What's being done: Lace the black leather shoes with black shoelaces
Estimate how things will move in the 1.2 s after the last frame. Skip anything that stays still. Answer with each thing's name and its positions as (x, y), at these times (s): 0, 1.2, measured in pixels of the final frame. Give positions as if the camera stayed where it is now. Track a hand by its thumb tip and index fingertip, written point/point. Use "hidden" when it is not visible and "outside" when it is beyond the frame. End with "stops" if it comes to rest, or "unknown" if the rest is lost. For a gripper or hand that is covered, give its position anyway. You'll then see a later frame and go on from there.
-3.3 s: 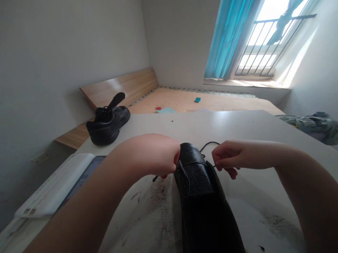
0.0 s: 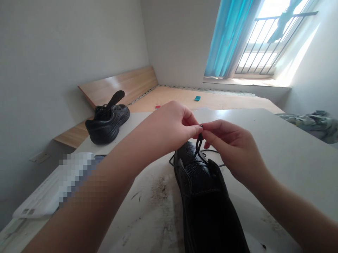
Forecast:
black shoelace: (199, 148) (203, 157)
left hand: (202, 132)/(196, 139) (211, 134)/(208, 140)
right hand: (199, 132)/(198, 131) (208, 136)/(203, 152)

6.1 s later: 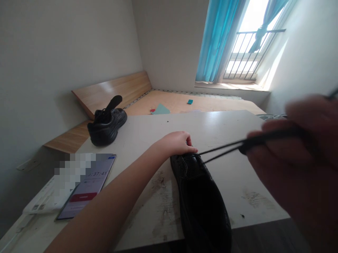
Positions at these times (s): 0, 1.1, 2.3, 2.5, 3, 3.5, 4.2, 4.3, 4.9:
black leather dress shoe: (200, 193) hidden (197, 183) stops
black shoelace: hidden (205, 115) (192, 147) (191, 146) (190, 151) (190, 153) stops

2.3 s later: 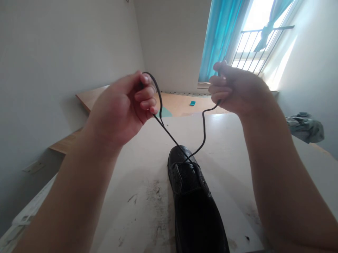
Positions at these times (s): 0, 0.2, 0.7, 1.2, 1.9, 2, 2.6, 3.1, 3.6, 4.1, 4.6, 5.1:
left hand: (145, 76)/(144, 85) (120, 63)/(123, 66) (166, 141)/(156, 159) (165, 162)/(153, 175) (161, 171)/(159, 178) (159, 174)/(158, 180) (162, 170)/(161, 179) (168, 170)/(160, 183) (172, 172)/(164, 186) (184, 180)/(167, 187) (163, 173)/(171, 164) (166, 173)/(170, 176)
right hand: (215, 68)/(219, 70) (220, 72)/(213, 72) (203, 157)/(208, 163) (210, 173)/(213, 179) (207, 174)/(206, 178) (207, 174)/(206, 179) (207, 175)/(205, 178) (206, 174)/(204, 177) (206, 174)/(205, 177) (194, 185)/(195, 168) (212, 175)/(198, 165) (207, 174)/(200, 180)

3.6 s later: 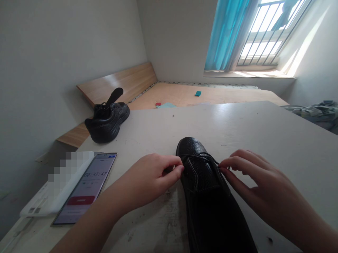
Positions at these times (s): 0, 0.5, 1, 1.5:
left hand: (183, 167)/(174, 182) (198, 176)/(178, 184) (173, 168)/(181, 157) (177, 168)/(181, 171)
right hand: (224, 169)/(221, 173) (211, 183)/(211, 163) (232, 172)/(214, 160) (226, 170)/(216, 176)

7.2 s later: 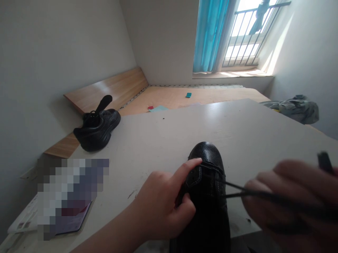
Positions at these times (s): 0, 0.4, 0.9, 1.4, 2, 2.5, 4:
black leather dress shoe: (207, 200) (204, 199) (200, 195) (198, 188) (198, 188) (198, 188) (197, 180)
black shoelace: (243, 191) (190, 135) (170, 131) (184, 135) (184, 156) (179, 157) (184, 157)
left hand: (187, 198)/(203, 165) (185, 195)/(195, 174) (180, 166)/(185, 152) (163, 143)/(166, 160) (131, 132)/(132, 144) (110, 125)/(115, 130) (172, 172)/(169, 184)
right hand: (291, 146)/(287, 192) (195, 93)/(203, 102) (178, 97)/(183, 113) (190, 108)/(191, 116) (208, 104)/(210, 107) (207, 129)/(201, 130) (201, 164)/(191, 165)

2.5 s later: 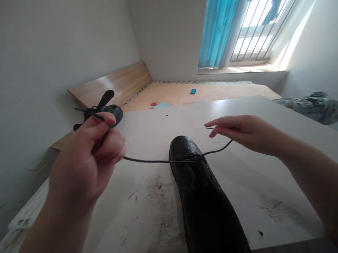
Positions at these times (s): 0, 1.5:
left hand: (107, 123)/(112, 129) (176, 176)/(172, 189)
right hand: (215, 129)/(208, 130) (208, 169)/(197, 169)

